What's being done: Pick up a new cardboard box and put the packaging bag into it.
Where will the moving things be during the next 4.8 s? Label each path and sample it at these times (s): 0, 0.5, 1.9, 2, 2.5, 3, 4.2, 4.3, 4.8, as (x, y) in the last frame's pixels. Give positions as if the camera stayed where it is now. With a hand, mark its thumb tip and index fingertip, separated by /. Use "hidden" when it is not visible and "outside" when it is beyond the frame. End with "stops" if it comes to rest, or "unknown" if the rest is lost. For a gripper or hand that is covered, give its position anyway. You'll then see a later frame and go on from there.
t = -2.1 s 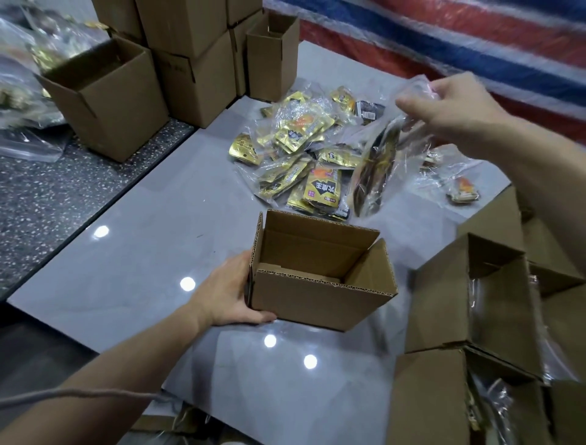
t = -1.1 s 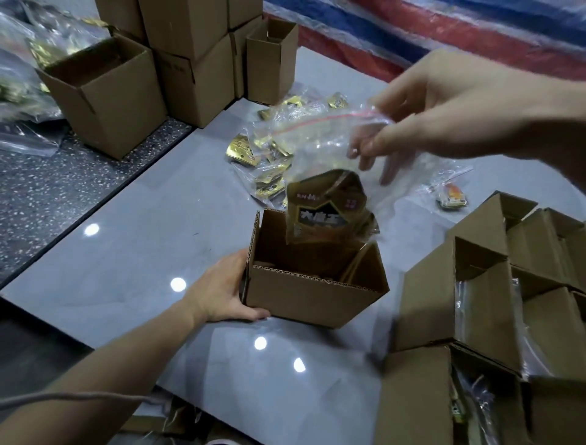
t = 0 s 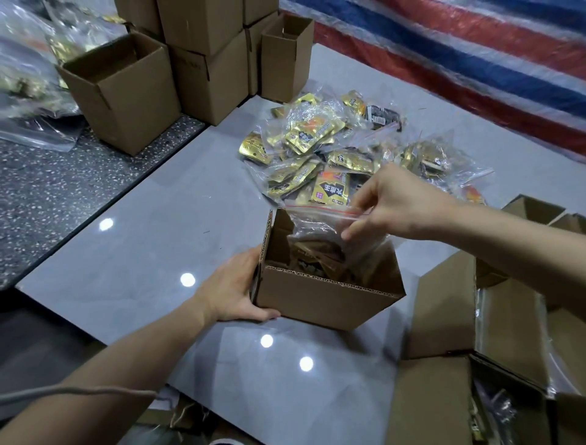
clear zip bag of gold packets: (330, 246) (317, 256) (319, 272) stops
clear zip bag of gold packets: (331, 188) (331, 188) (331, 188) (331, 188) (335, 187) (336, 187) (374, 227) (378, 231) (404, 248)
left hand: (276, 312)/(276, 259) (279, 312)/(282, 256) (279, 310)/(277, 272) (279, 310)/(276, 277) (280, 310)/(285, 271) (279, 311)/(282, 261) (278, 312)/(276, 270) (278, 313)/(277, 267) (278, 313)/(274, 277)
right hand: (340, 238)/(346, 233) (325, 259)/(343, 257) (348, 181)/(353, 187) (351, 190)/(354, 192) (343, 201)/(352, 207) (335, 186)/(348, 206) (330, 207)/(356, 189) (356, 207)/(359, 210) (356, 213)/(368, 224)

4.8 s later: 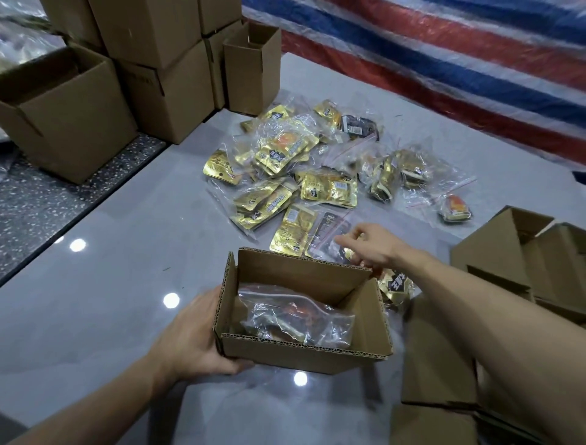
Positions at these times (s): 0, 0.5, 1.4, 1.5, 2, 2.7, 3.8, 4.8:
clear zip bag of gold packets: (389, 280) (379, 278) (395, 194) (394, 183) (355, 132) (286, 261) (286, 310) (270, 308)
left hand: (251, 364)/(245, 320) (250, 365)/(243, 325) (253, 366)/(254, 311) (254, 366)/(254, 304) (251, 364)/(248, 303) (254, 361)/(249, 305) (253, 363)/(249, 293) (254, 360)/(254, 285)
right hand: (335, 236)/(350, 246) (328, 249)/(333, 256) (409, 131)/(414, 160) (410, 115)/(413, 147) (413, 18)/(377, 64) (313, 221)/(317, 237) (291, 284)/(301, 304) (277, 281)/(257, 286)

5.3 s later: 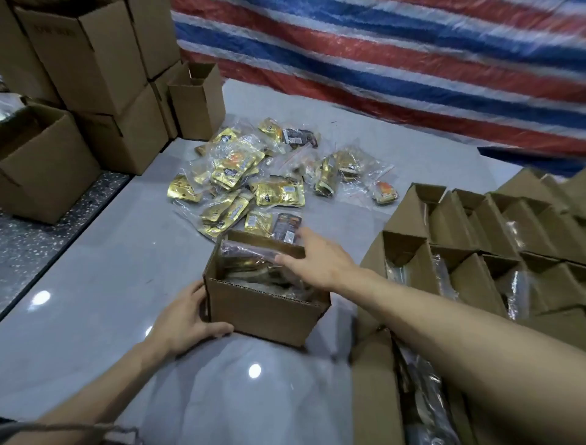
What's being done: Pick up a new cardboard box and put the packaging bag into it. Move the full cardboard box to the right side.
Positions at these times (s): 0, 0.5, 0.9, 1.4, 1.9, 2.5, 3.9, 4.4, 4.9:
open cardboard box: (266, 289) (274, 286) (302, 217) (371, 185) (372, 201) (390, 207) (384, 211) stops
open cardboard box: (41, 163) (41, 163) (41, 163) hidden hidden hidden (31, 155) (43, 189) (148, 232)
left hand: (233, 327)/(226, 293) (283, 296)/(268, 303) (288, 213)/(299, 220) (352, 172)/(354, 179) (357, 197)/(359, 203) (378, 203)/(370, 210) (22, 194)/(10, 188) (64, 213)/(51, 220) (203, 276)/(196, 281)
right hand: (274, 256)/(291, 242) (294, 259)/(301, 273) (330, 198)/(334, 212) (400, 184)/(398, 194) (405, 206)/(413, 190) (412, 219)/(422, 205) (254, 228)/(248, 229) (257, 238)/(248, 237) (262, 234)/(268, 231)

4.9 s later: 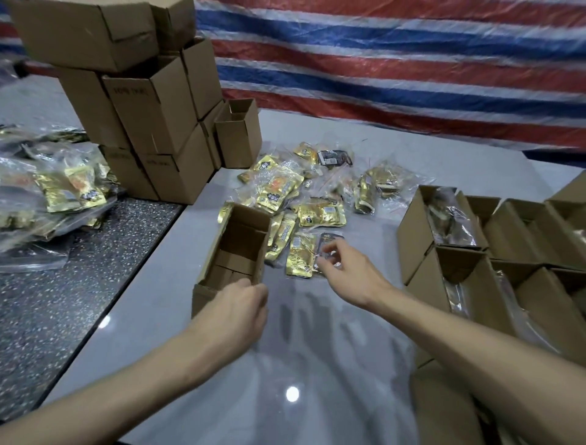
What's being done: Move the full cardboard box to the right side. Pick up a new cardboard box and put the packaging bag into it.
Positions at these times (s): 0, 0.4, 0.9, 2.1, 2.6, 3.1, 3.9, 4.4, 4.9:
open cardboard box: (233, 261) (293, 305) (300, 309) (305, 310) (303, 311) (301, 315) (301, 310) stops
clear zip bag of black and gold packets: (313, 254) (313, 254) (313, 254) (328, 267) (336, 266) (338, 266) (347, 221) (335, 197) (294, 206)
left hand: (265, 299)/(259, 304) (293, 346)/(287, 333) (273, 345)/(242, 267) (272, 355)/(268, 324) (272, 356)/(265, 332) (272, 359)/(265, 331) (272, 357)/(264, 324) stops
right hand: (316, 256)/(321, 253) (322, 255)/(341, 241) (353, 288)/(348, 283) (320, 263)/(335, 272) (361, 269)/(364, 275) (343, 251)/(342, 255) (359, 212)/(360, 206) (356, 164)/(348, 158) (316, 152)/(308, 147)

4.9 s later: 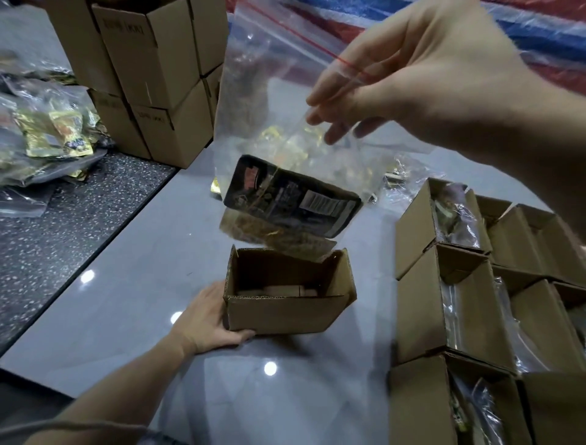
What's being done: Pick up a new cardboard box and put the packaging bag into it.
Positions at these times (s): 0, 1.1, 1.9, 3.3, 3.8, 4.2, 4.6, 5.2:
clear zip bag of black and gold packets: (291, 174) (284, 254) (271, 276) (273, 287) stops
clear zip bag of gold packets: (266, 212) (266, 212) (266, 212) (254, 220) (273, 210) (269, 216) (274, 227) (284, 220)
left hand: (252, 333)/(249, 298) (251, 331)/(248, 292) (253, 331)/(252, 284) (253, 329)/(245, 289) (253, 331)/(247, 283) (255, 329)/(247, 281) (255, 329)/(245, 284) (255, 329)/(245, 287)
right hand: (326, 110)/(317, 103) (295, 224)/(286, 224) (295, 262)/(290, 268) (254, 213)/(254, 217) (272, 234)/(267, 229) (277, 223)/(271, 217) (286, 222)/(286, 230) (279, 217)/(299, 218)

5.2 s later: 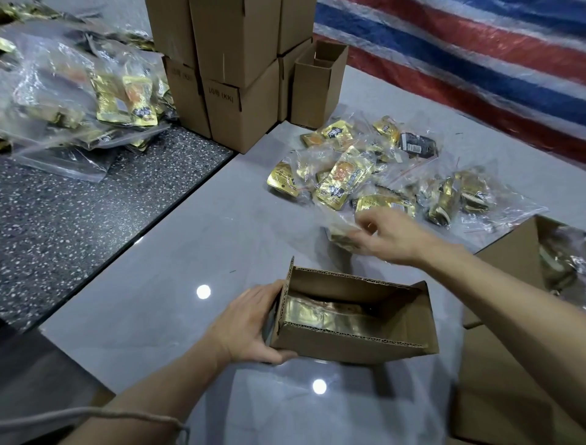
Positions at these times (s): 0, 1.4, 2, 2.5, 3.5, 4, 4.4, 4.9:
open cardboard box: (348, 315) (346, 315) (346, 313) (347, 314) (344, 305) (338, 312) (346, 319) (382, 341)
clear zip bag of gold packets: (346, 234) (428, 242) (368, 316) (354, 307) (323, 307) (358, 325) stops
left hand: (295, 353)/(291, 301) (294, 351)/(293, 292) (293, 352)/(287, 296) (292, 350)/(291, 294) (294, 349)/(293, 290) (294, 351)/(292, 292) (291, 347)/(292, 307) (301, 324)/(292, 307)
right hand: (344, 232)/(370, 239) (519, 146)/(456, 162) (395, 270)/(374, 290) (380, 268)/(374, 276) (331, 297)/(321, 298) (360, 289)/(361, 242) (372, 289)/(372, 283) (431, 368)/(433, 401)

